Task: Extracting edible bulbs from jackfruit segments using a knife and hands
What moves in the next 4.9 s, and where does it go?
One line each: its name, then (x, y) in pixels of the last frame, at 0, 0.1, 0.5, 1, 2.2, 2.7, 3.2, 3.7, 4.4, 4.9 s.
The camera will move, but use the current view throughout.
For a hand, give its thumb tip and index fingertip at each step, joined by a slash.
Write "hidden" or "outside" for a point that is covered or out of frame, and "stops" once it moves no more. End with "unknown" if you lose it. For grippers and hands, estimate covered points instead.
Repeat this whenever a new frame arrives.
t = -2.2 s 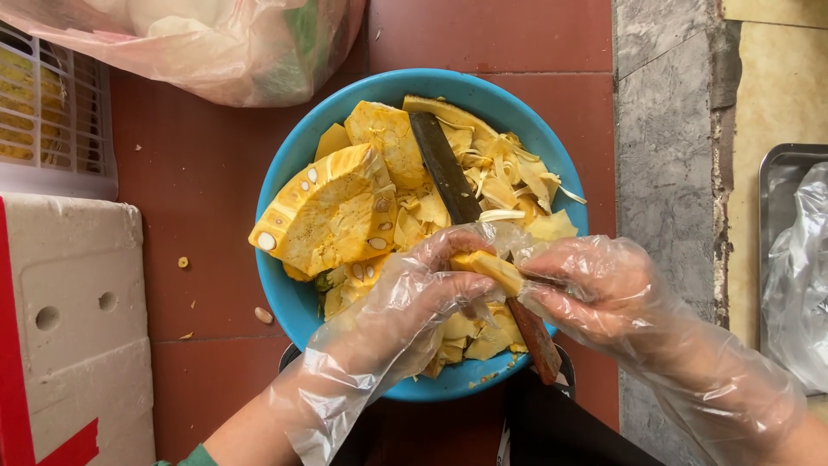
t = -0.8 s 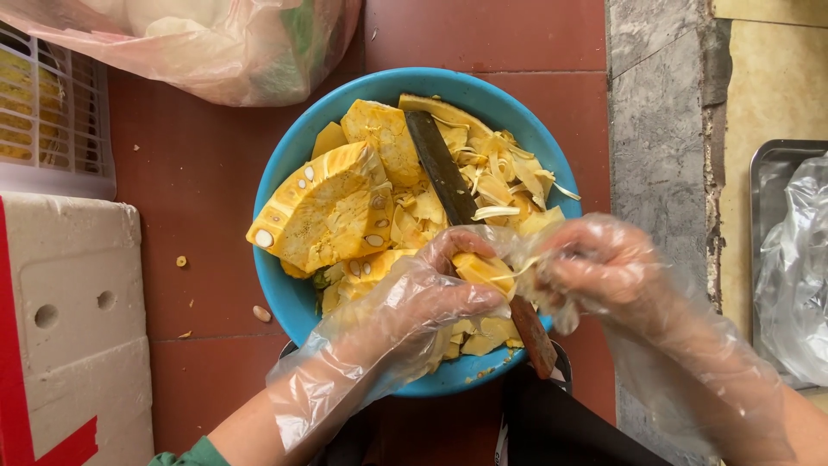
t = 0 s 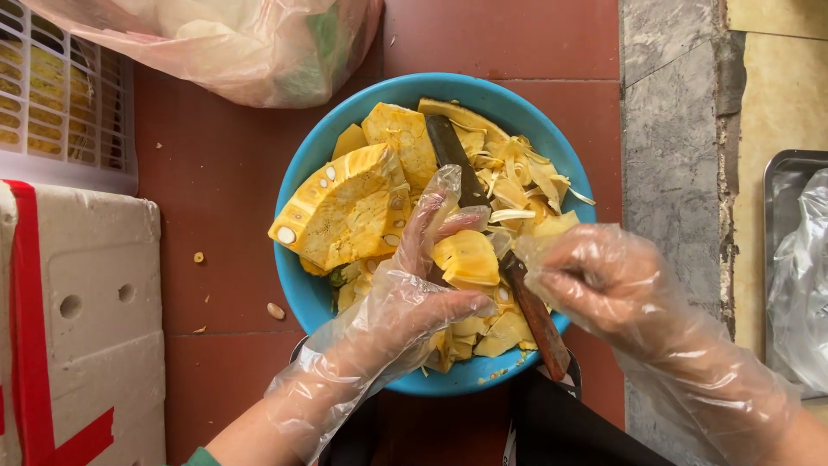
small yellow jackfruit bulb: (467, 258) (465, 259) (471, 263) (517, 284) outside outside stops
dark cleaver with wooden handle: (479, 207) (479, 207) (479, 207) (479, 207) (479, 207) (479, 207) (479, 207) (489, 221) (557, 137) (527, 131)
left hand: (478, 312)/(448, 194) (478, 315)/(447, 196) (486, 318)/(445, 190) (526, 341)/(508, 216) (477, 295)/(441, 189) (440, 231)/(454, 220) (297, 220)/(274, 160) (300, 227)/(272, 165) (309, 230)/(279, 174) (312, 222)/(266, 145)
right hand: (542, 280)/(551, 283) (524, 295)/(532, 289) (548, 281)/(535, 242) (537, 305)/(492, 262) outside outside (559, 209)/(549, 184) (529, 299)/(524, 230) (617, 160)/(621, 130) (569, 155)/(580, 106)

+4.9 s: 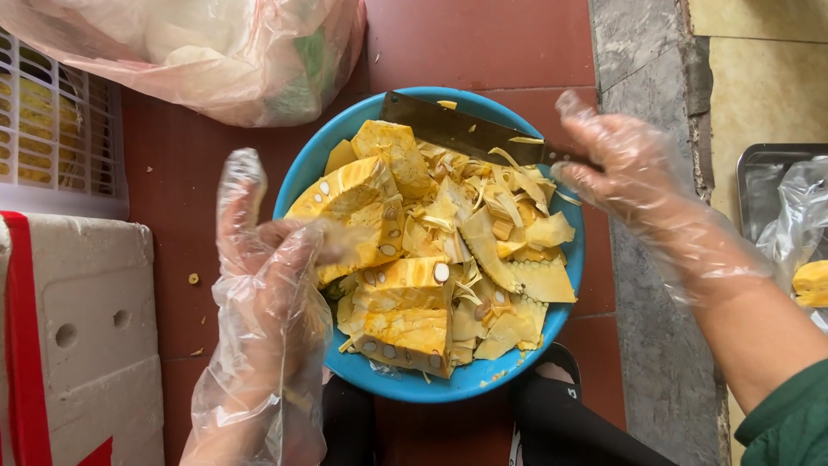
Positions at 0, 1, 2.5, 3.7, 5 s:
yellow jackfruit segment with seeds: (402, 315) (401, 312) (442, 282) (403, 303) (468, 322)
left hand: (307, 244)/(258, 170) (307, 301)/(302, 274) (425, 306)/(398, 230) (364, 304)/(379, 272) (459, 350)/(428, 213)
right hand: (553, 164)/(560, 116) (438, 299)/(438, 242) (515, 304)/(499, 205) (553, 264)/(472, 229) (502, 332)/(452, 244)

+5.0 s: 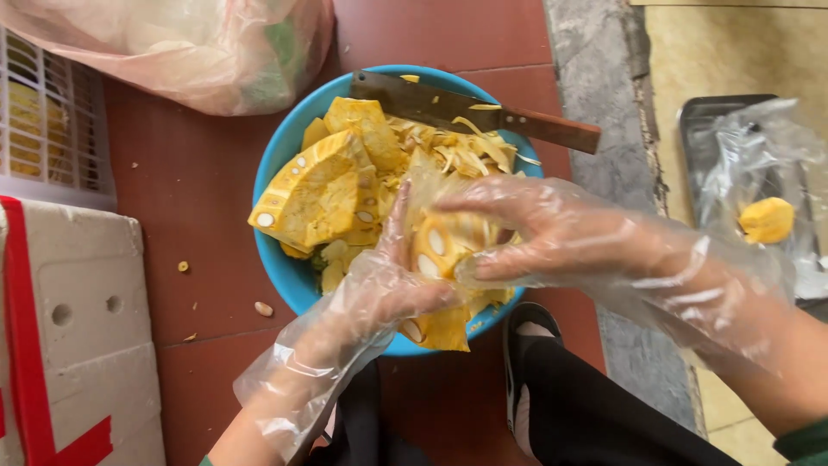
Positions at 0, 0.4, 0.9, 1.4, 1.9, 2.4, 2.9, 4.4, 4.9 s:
yellow jackfruit segment with seeds: (446, 265) (479, 296) (487, 304) (364, 234) (419, 251) (422, 202) (421, 216) (371, 222) (397, 228)
pale fibrous jackfruit chunk: hidden hidden (544, 234) (465, 178) hidden hidden hidden hidden (445, 165)
left hand: (443, 300)/(410, 185) (501, 298)/(482, 193) (478, 346)/(473, 192) (345, 236)/(301, 160) (432, 278)/(370, 162) (421, 250)/(381, 174) (425, 262)/(414, 192) (336, 233)/(344, 195) (394, 263)/(380, 196)
right hand: (479, 274)/(434, 210) (516, 292)/(489, 262) (575, 199)/(527, 218) (445, 208)/(464, 152) (441, 256)/(409, 190) (463, 221)/(450, 149) (448, 239)/(441, 184) (427, 215)/(430, 159) (416, 254)/(407, 213)

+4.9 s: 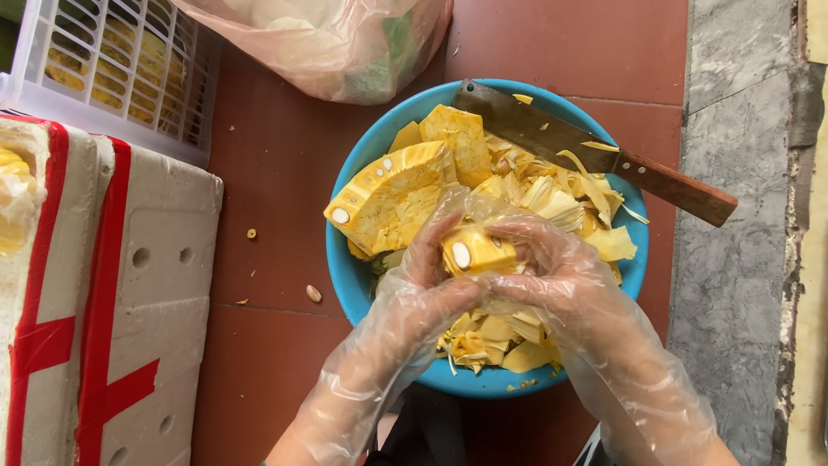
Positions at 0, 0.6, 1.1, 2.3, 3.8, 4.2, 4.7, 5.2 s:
yellow jackfruit segment with seeds: (477, 252) (496, 279) (475, 295) (440, 296) (439, 305) (455, 316) (476, 326) (471, 334)
left hand: (476, 292)/(465, 215) (495, 325)/(495, 248) (459, 332)/(489, 255) (420, 260)/(449, 253) (412, 280)/(452, 245) (433, 300)/(468, 262) (453, 306)/(480, 285) (452, 319)/(475, 296)
right hand: (490, 284)/(486, 237) (525, 319)/(515, 268) (567, 309)/(538, 264) (471, 320)/(469, 277) (495, 305)/(476, 267) (490, 317)/(484, 300) (500, 321)/(496, 323) (492, 333)/(487, 331)

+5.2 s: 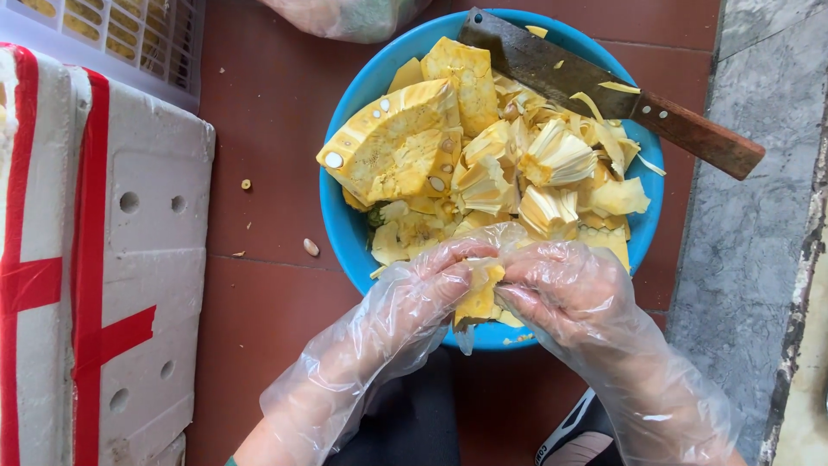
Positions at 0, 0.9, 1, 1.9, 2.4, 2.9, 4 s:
yellow jackfruit segment with seeds: (479, 291) (470, 289) (467, 286) (485, 217) (424, 263) (418, 266) (425, 308)
left hand: (459, 274)/(484, 252) (450, 279)/(474, 257) (450, 270)/(477, 256) (362, 246)/(420, 241) (387, 233)/(426, 231) (385, 248)/(399, 218) (380, 313)/(412, 231)
right hand: (502, 290)/(496, 288) (500, 290)/(488, 276) (502, 286)/(494, 273) (516, 253)/(502, 240) (465, 310)/(466, 308) (532, 265)/(528, 216) (494, 322)/(493, 265)

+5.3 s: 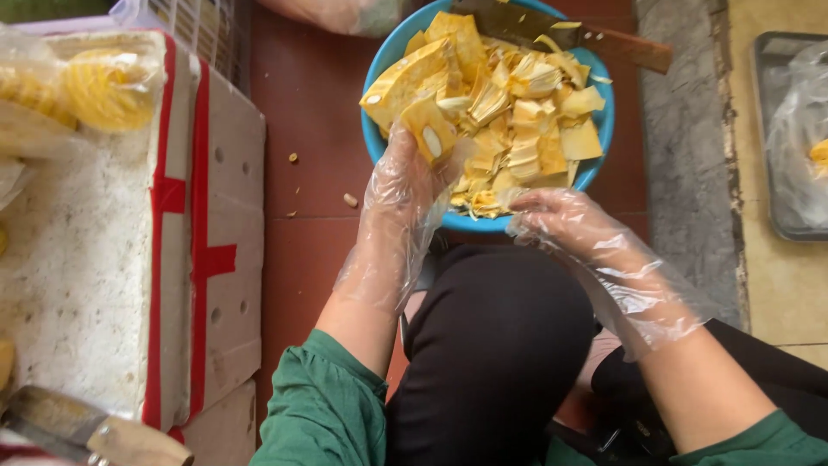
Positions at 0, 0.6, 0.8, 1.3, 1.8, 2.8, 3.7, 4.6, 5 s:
yellow jackfruit segment with seeds: (428, 129) (460, 111) (485, 106) (449, 154) (427, 190) (427, 191) (426, 193) (435, 201) (442, 207)
left hand: (407, 120)/(426, 117) (460, 119)/(464, 71) (472, 130)/(470, 76) (440, 180)/(436, 136) (405, 189)/(400, 183) (433, 201)/(413, 179) (395, 196)/(428, 173) (412, 189)/(440, 186) (421, 192)/(435, 193)
right hand: (524, 222)/(506, 209) (558, 93)/(528, 83) (554, 61)/(517, 57) (510, 139)/(492, 127) (457, 193)/(449, 174) (464, 202)/(459, 181) (469, 186)/(458, 175) (441, 207)/(452, 206) (453, 202)/(463, 210)

